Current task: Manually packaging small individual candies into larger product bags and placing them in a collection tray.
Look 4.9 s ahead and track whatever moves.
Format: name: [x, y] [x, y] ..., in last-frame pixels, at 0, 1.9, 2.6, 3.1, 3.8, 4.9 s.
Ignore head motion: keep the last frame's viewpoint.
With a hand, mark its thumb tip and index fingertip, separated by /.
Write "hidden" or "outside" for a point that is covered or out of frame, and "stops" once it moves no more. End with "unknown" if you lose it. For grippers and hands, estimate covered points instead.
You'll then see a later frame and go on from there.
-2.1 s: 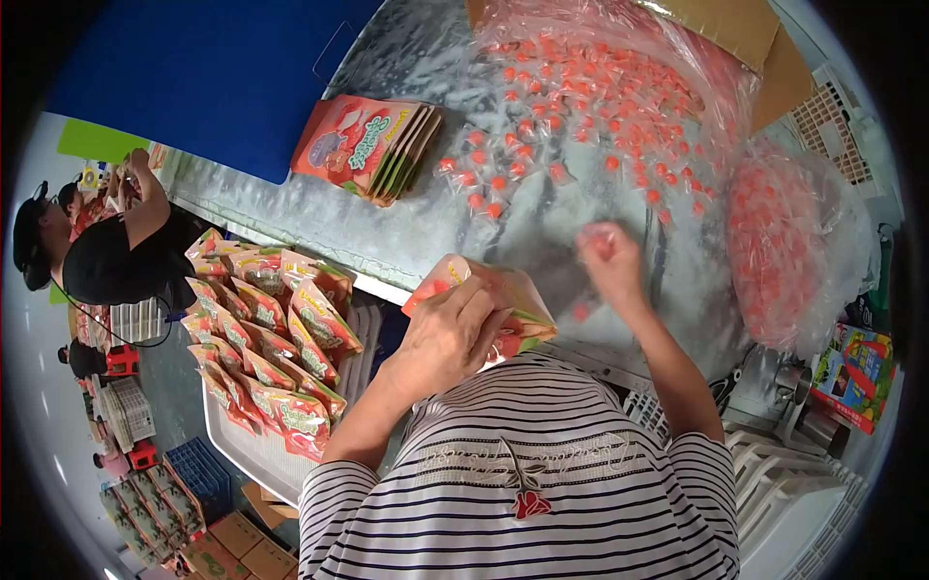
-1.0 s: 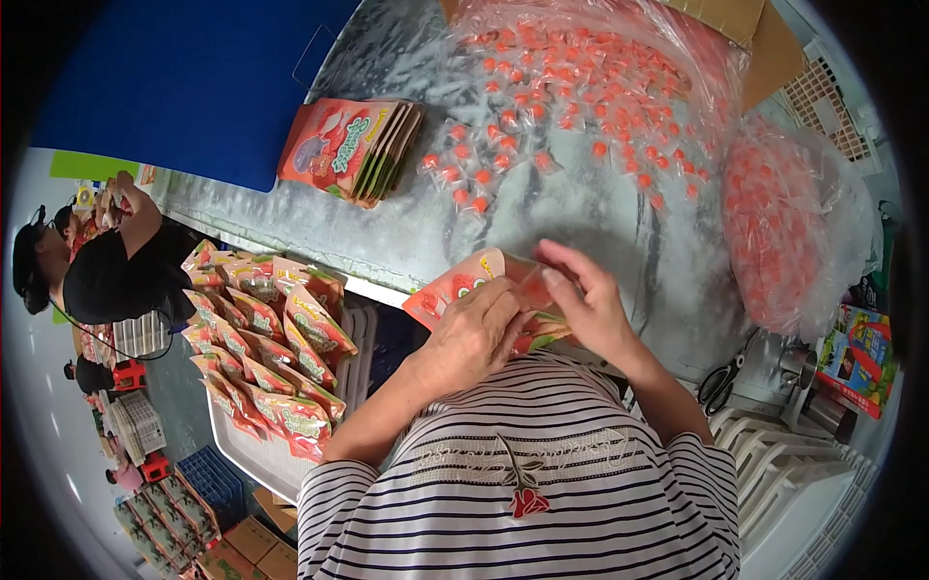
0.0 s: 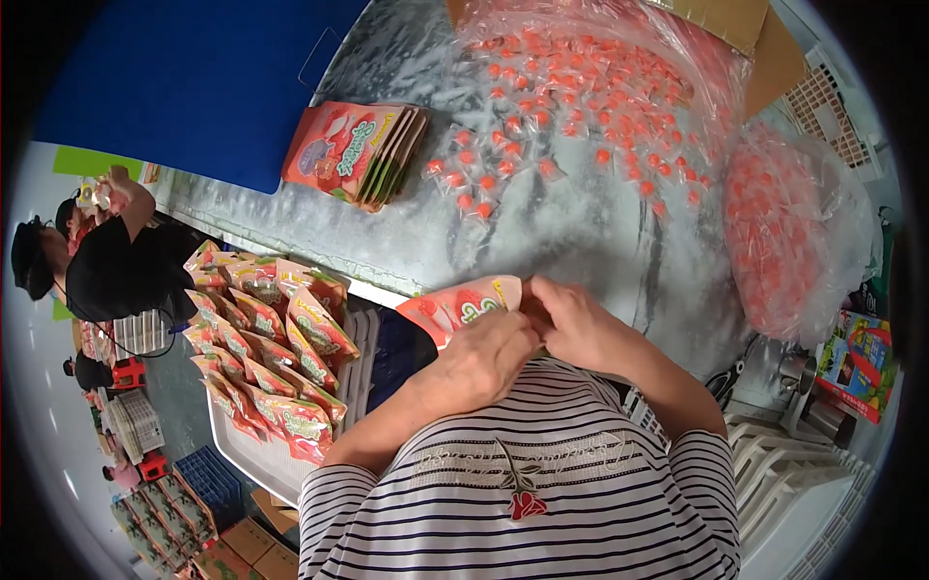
red Peeled Fudge pouch: [464, 310] [455, 316] [452, 314] [465, 320] [473, 322] [439, 326]
small bunch of wrapped red candies: [476, 196] [472, 202] [491, 217] [587, 218] hidden hidden
left hand: [530, 352]/[535, 338] [482, 338]/[471, 336] [484, 339]/[474, 332] [468, 336]/[466, 326] [466, 321]/[463, 317] [441, 340]/[433, 338]
right hand: [531, 311]/[518, 286] [480, 214]/[464, 198] [510, 206]/[491, 203] [602, 208]/[591, 197] [858, 284]/[875, 290] [511, 159]/[519, 144]

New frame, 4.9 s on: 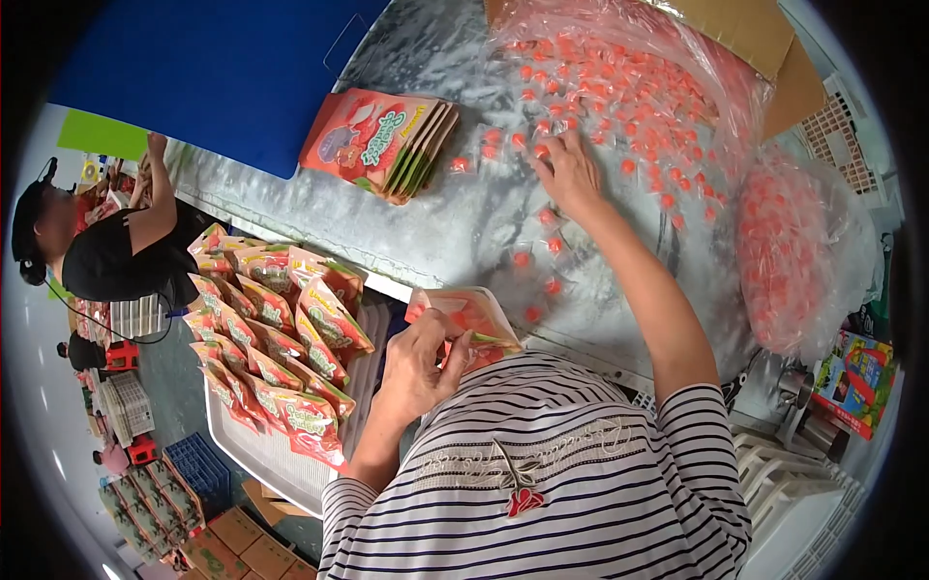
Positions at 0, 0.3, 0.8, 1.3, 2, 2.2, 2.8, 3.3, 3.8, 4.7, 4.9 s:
red Peeled Fudge pouch: [464, 325] [461, 319] [466, 320] [475, 315] [483, 289] [492, 286] [526, 285] [568, 324] [583, 337] [538, 303] [540, 305]
handful of wrapped red candies: [541, 264] [541, 264] [523, 285] [578, 262] [542, 235] [542, 272] hidden hidden hidden hidden hidden
left hand: [466, 339]/[458, 337] [463, 335]/[458, 331] [466, 334]/[459, 330] [483, 332]/[478, 322] [549, 318]/[547, 309] [542, 313]/[538, 303] [543, 340]/[544, 312] [553, 343]/[569, 290] [572, 359]/[591, 313] [488, 273]/[517, 271] [491, 271]/[510, 270]
right hand: [537, 163]/[547, 148] [553, 205]/[563, 187] [521, 324]/[507, 262] [567, 259]/[568, 254] [546, 224]/[540, 224] [562, 255]/[549, 240] [587, 338]/[576, 324] [604, 372]/[604, 348] [598, 394]/[602, 361] [580, 272]/[575, 255] [588, 264]/[583, 271]

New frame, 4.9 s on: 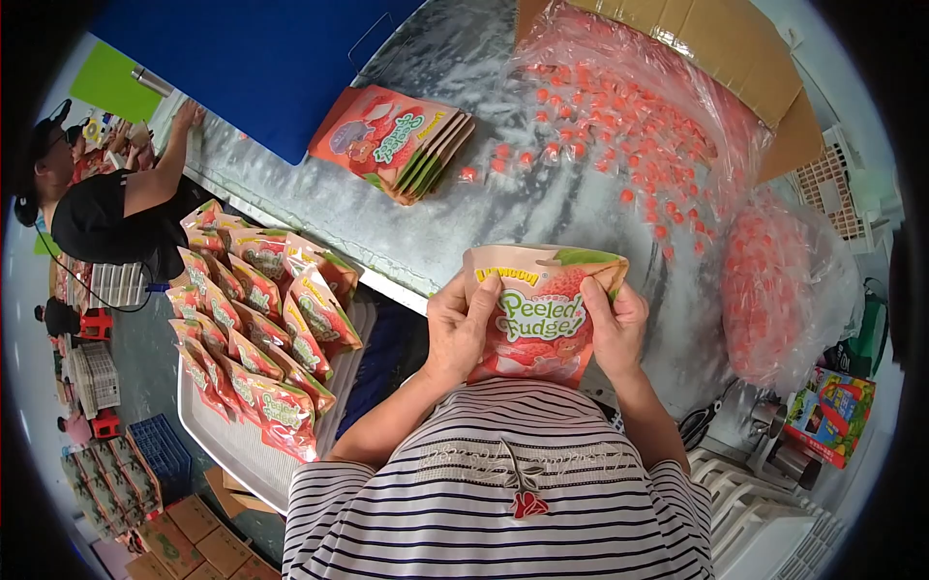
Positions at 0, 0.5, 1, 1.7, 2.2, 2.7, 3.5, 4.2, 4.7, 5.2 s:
red Peeled Fudge pouch: [540, 315] [543, 319] [539, 324] [241, 345] [244, 393] [239, 407] stops
red Peeled Fudge pouch: [379, 136] [379, 136] [379, 136] [379, 136] [379, 136] [379, 136] [371, 140] [490, 263] [472, 265] [499, 280]
left hand: [493, 279]/[510, 281] [503, 287]/[513, 285] [526, 296]/[525, 279] [320, 327]/[249, 305] [289, 395]/[239, 398] [278, 322]/[239, 310] [405, 160]/[399, 169] [509, 314]/[508, 316] [519, 319]/[505, 326] [522, 347]/[554, 319]
right hand: [584, 283]/[579, 288] [587, 280]/[582, 291] [593, 282]/[598, 305] [331, 340]/[317, 312] [374, 325]/[372, 325] [495, 299]/[492, 301] [513, 314]/[505, 315] [532, 297]/[523, 299] [527, 313]/[529, 315] [532, 318]/[533, 305]

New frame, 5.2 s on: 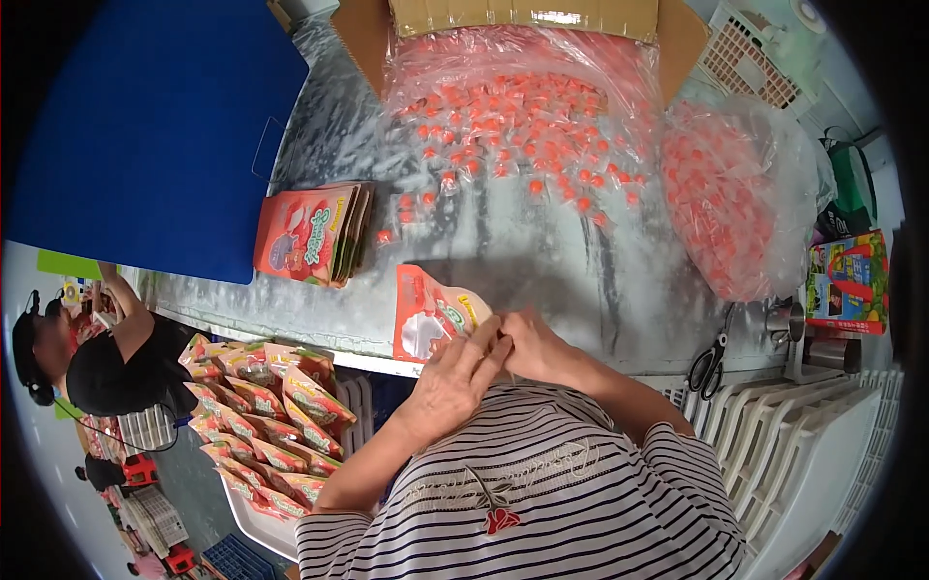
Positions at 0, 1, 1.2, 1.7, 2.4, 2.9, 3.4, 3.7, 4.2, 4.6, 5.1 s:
red Peeled Fudge pouch: [443, 319] [427, 371] [416, 374] [390, 381] [411, 374] [415, 375] [412, 379] [418, 370] [470, 348] [462, 355] [483, 347]
handful of wrapped red candies: [408, 210] [408, 210] [408, 210] [406, 211] [504, 288] [504, 288] [490, 292] [501, 315] [534, 272] [492, 297] hidden
left hand: [483, 371]/[499, 336] [482, 411]/[499, 392] [465, 396]/[470, 378] [439, 395]/[429, 381] [457, 391]/[448, 380] [447, 392]/[442, 381] [449, 390]/[438, 385] [435, 375]/[421, 359] [493, 335]/[485, 323] [497, 346]/[495, 337] [477, 350]/[464, 347]
right hand: [488, 340]/[486, 328] [494, 339]/[483, 331] [477, 311]/[471, 279] [391, 235]/[404, 197] [524, 212]/[520, 197] [543, 273]/[550, 235] [478, 326]/[460, 277] [498, 323]/[491, 308] [526, 235]/[516, 233] [494, 299]/[494, 279] [527, 280]/[530, 242]

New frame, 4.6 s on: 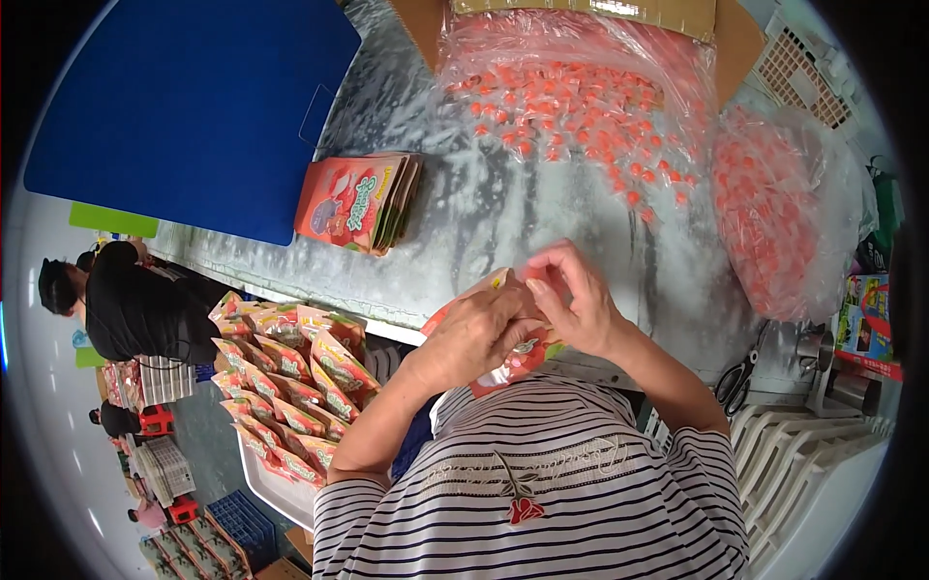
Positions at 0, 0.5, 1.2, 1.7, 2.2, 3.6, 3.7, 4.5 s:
red Peeled Fudge pouch: [496, 333] [514, 329] [501, 331] [498, 329] [495, 324] stops
handful of wrapped red candies: hidden [634, 194] [614, 189] [579, 295] [533, 277] hidden hidden hidden
left hand: [533, 330]/[531, 321] [512, 332]/[499, 327] [506, 332]/[497, 325] [514, 337]/[501, 333] [527, 339]/[514, 333] [484, 321]/[469, 326] [485, 323]/[471, 327] [494, 322]/[480, 318]
right hand: [534, 281]/[537, 261] [570, 266]/[576, 229] [599, 204]/[608, 181] [573, 297]/[578, 283] [541, 252]/[530, 257] [647, 178]/[670, 161] [642, 175]/[665, 157] [626, 168]/[639, 155]

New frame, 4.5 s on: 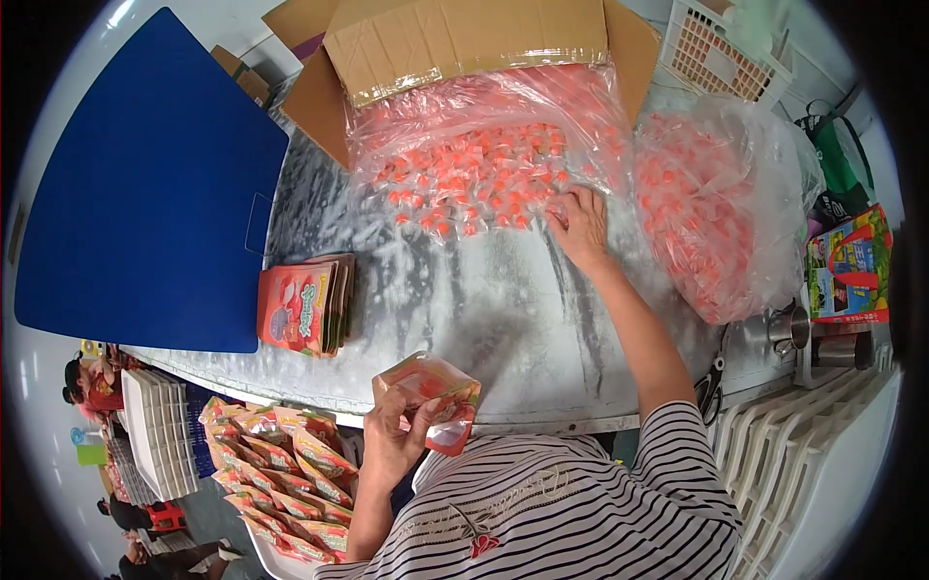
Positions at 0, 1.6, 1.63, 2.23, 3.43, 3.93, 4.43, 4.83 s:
red Peeled Fudge pouch: [431, 402] [430, 407] [430, 407] [429, 404] [412, 414] [373, 451] [363, 442] [387, 412]
wrapped red candy: hidden hidden hidden hidden [324, 372] [324, 372] [405, 341] [353, 403]
left hand: [434, 404]/[422, 403] [441, 421]/[430, 419] [441, 421]/[431, 419] [444, 417]/[434, 415] [429, 428]/[423, 425] [388, 475]/[381, 469] [378, 458]/[371, 453] [407, 422]/[397, 423]
right hand: [549, 215]/[559, 199] [496, 357]/[489, 298] [491, 359]/[482, 301] [509, 322]/[507, 316] [453, 304]/[456, 284] [364, 367]/[355, 362] [417, 342]/[406, 335] [396, 393]/[370, 363]

